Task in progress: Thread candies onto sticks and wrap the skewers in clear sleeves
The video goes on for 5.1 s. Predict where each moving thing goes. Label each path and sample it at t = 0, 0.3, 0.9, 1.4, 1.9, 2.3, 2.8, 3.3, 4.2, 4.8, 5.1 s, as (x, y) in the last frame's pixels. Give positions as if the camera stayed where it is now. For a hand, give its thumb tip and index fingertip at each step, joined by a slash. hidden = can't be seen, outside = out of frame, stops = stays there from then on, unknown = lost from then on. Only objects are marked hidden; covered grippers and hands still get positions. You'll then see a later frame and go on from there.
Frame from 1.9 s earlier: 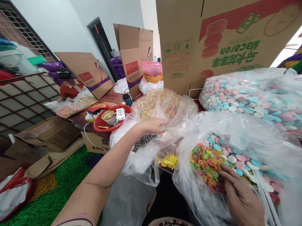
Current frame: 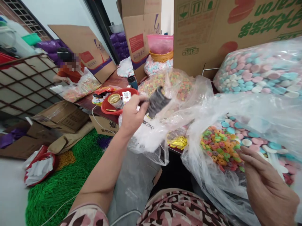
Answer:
dark striped cloth: (158, 102) (171, 113) (165, 101) (167, 100) (180, 99) (165, 97) (174, 115) stops
white skewer stick: hidden hidden hidden hidden hidden hidden (277, 167) (273, 162) outside (295, 163) (285, 166)
pink and white marshmallow pair: hidden hidden hidden hidden hidden hidden hidden hidden (278, 159) (270, 167) (262, 160)
left hand: (149, 103)/(151, 102) (165, 112)/(167, 113) (164, 102)/(162, 105) unknown
right hand: (244, 161)/(237, 156) (238, 166)/(232, 159) (194, 147)/(188, 155) (179, 104)/(173, 86) (183, 104)/(192, 80) (176, 150)/(173, 128) (287, 175)/(281, 171) (281, 165)/(275, 168) (288, 164)/(274, 164) (273, 168)/(273, 161) (272, 165)/(267, 160)

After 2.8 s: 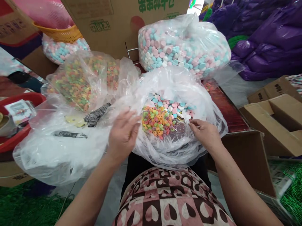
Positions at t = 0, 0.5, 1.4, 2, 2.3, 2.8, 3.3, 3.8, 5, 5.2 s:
white skewer stick: (187, 121) (185, 118) (189, 112) (187, 118) (184, 122) (177, 134) (177, 134) (179, 136) (195, 137) (182, 140)
pink and white marshmallow pair: hidden hidden (180, 120) (179, 127) (174, 124) (170, 122) (169, 122) (171, 125) (192, 130) (180, 136)
left hand: (137, 124)/(142, 116) (175, 110)/(173, 109) (182, 121)/(178, 120) (177, 124)/(177, 126) (179, 124)/(175, 123) (171, 120)/(170, 118) (172, 123)/(169, 118) (174, 126)/(173, 121) (161, 127)/(162, 127) (165, 121)/(161, 121)
right hand: (191, 123)/(190, 121) (188, 118)/(187, 121) (184, 121)/(181, 122) (179, 128)/(180, 122) (178, 126)/(177, 122) (181, 145)/(173, 143) (181, 143)/(173, 142) (182, 144)/(175, 143) (191, 134)/(187, 138) (181, 142)/(175, 144)

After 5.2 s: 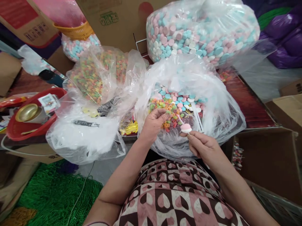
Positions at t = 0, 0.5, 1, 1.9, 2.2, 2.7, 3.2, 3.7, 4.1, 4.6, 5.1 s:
white skewer stick: (188, 132) (185, 133) (192, 131) (187, 132) (188, 132) (194, 129) (191, 123) (193, 123) (186, 133) (188, 134) (186, 127)
pink and white marshmallow pair: (186, 128) (184, 129) (190, 126) (185, 128) (185, 128) (192, 124) (188, 116) (190, 117) (184, 128) (185, 129) (182, 120)
green candy ring: (168, 112) (175, 116) (189, 121) (182, 124) (183, 123) (189, 119) (187, 111) (189, 113) (181, 124) (181, 124) (181, 115)
orange candy ring: hidden hidden hidden (177, 112) (177, 113) (179, 119) (183, 123) (178, 117) (175, 113) (179, 121) (180, 113)
left hand: (171, 113)/(166, 112) (175, 114)/(173, 115) (180, 119)/(182, 120) (179, 113)/(174, 115) (179, 114)/(174, 115) (180, 114)/(176, 116) (185, 122)/(181, 121) (190, 123)/(186, 122) (174, 111)/(172, 114) (178, 120)/(179, 119) (178, 118)/(179, 116)
right hand: (187, 134)/(180, 136) (184, 136)/(180, 141) (191, 130)/(185, 134) (184, 133)/(180, 137) (186, 132)/(181, 138) (191, 129)/(185, 131) (185, 122)/(185, 128) (187, 121)/(187, 130) (184, 137)/(179, 139) (185, 135)/(179, 138) (188, 132)/(181, 134)

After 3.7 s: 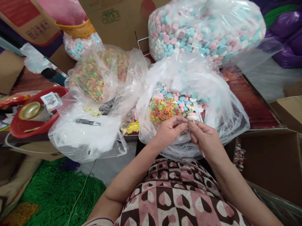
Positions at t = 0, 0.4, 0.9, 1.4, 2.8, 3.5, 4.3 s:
white skewer stick: (194, 123) (188, 133) (189, 134) (188, 127) (215, 127) (200, 116) (187, 123)
pink and white marshmallow pair: (192, 117) (185, 128) (186, 129) (184, 120) (213, 119) (198, 108) (186, 113)
green candy ring: (191, 112) (183, 123) (183, 124) (183, 115) (212, 114) (197, 104) (185, 109)
orange candy ring: (180, 117) (177, 113) (181, 121) (181, 113) (211, 112) (196, 102) (185, 107)
left hand: (192, 123)/(187, 122) (176, 111)/(173, 114) (180, 119)/(181, 119) (179, 118)/(181, 116) (187, 103)/(188, 103) (186, 113)/(182, 111) (177, 112)/(180, 110)
right hand: (189, 121)/(188, 130) (186, 137)/(180, 139) (187, 135)/(180, 138) (189, 132)/(183, 134) (210, 127)/(205, 128) (192, 116)/(192, 119) (176, 125)/(176, 123)

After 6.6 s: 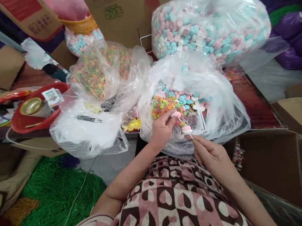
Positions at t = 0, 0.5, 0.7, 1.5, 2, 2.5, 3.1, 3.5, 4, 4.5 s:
white skewer stick: (191, 136) (191, 133) (195, 130) (206, 127) (220, 124) (219, 127) (213, 128) (208, 128) (197, 132) (195, 131)
pink and white marshmallow pair: (187, 130) (187, 127) (192, 124) (205, 121) (219, 117) (218, 120) (213, 120) (205, 122) (194, 126) (193, 126)
green candy ring: (184, 126) (185, 123) (189, 120) (204, 116) (218, 112) (217, 115) (209, 116) (204, 118) (191, 123) (191, 122)
orange candy ring: (182, 124) (184, 123) (188, 119) (203, 115) (217, 111) (216, 113) (208, 115) (203, 116) (190, 121) (190, 121)
pink and white marshmallow pair: (176, 115) (182, 118) (186, 115) (202, 111) (217, 106) (215, 109) (209, 111) (202, 111) (188, 116) (188, 118)
light green candy ring: hidden hidden hidden hidden hidden hidden hidden (182, 110) (184, 108) (187, 113)
left hand: (178, 116)/(177, 110) (184, 122)/(187, 116) (181, 119)/(185, 110) (178, 115)/(181, 116) (190, 123)/(190, 124) (200, 126)/(200, 126) (184, 123)/(185, 123) (182, 111)/(184, 111) (187, 109)/(181, 109) (185, 118)/(192, 115)
right hand: (192, 141)/(184, 139) (189, 136)/(181, 136) (195, 130)/(189, 132) (206, 129)/(200, 130) (216, 125)/(211, 125) (217, 127)/(210, 128) (211, 128)/(205, 129) (209, 130)/(200, 131) (197, 135)/(191, 136) (194, 134)/(188, 136)

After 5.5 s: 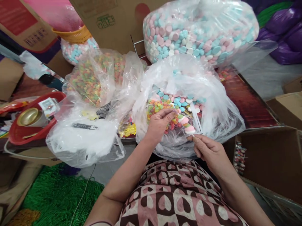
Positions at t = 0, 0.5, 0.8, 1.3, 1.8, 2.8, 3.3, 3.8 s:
white skewer stick: (193, 136) (191, 136) (191, 136) (183, 137) (179, 136) (204, 129) (194, 119) (191, 119)
pink and white marshmallow pair: (190, 130) (188, 131) (188, 131) (180, 131) (176, 131) (204, 123) (193, 111) (190, 112)
green candy ring: (187, 126) (185, 126) (185, 126) (179, 127) (187, 125) (204, 119) (191, 107) (189, 107)
orange candy ring: (186, 125) (184, 125) (184, 125) (178, 126) (186, 123) (203, 117) (191, 105) (188, 106)
pink and white marshmallow pair: (184, 121) (181, 121) (182, 121) (177, 122) (175, 123) (204, 113) (191, 101) (188, 101)
blue marshmallow pair: hidden hidden hidden hidden hidden (176, 100) (184, 119) (181, 120)
left hand: (177, 112)/(176, 111) (178, 114)/(178, 111) (178, 112)/(181, 113) (176, 110)/(181, 113) (172, 114)/(176, 122) (177, 102)/(179, 100) (182, 116)/(181, 113) (185, 119)/(182, 115)
right hand: (193, 137)/(188, 140) (191, 138)/(185, 141) (190, 139)/(185, 140) (181, 138)/(175, 139) (174, 134)/(179, 148) (202, 128)/(197, 132) (186, 121)/(184, 115) (185, 121)/(184, 120)

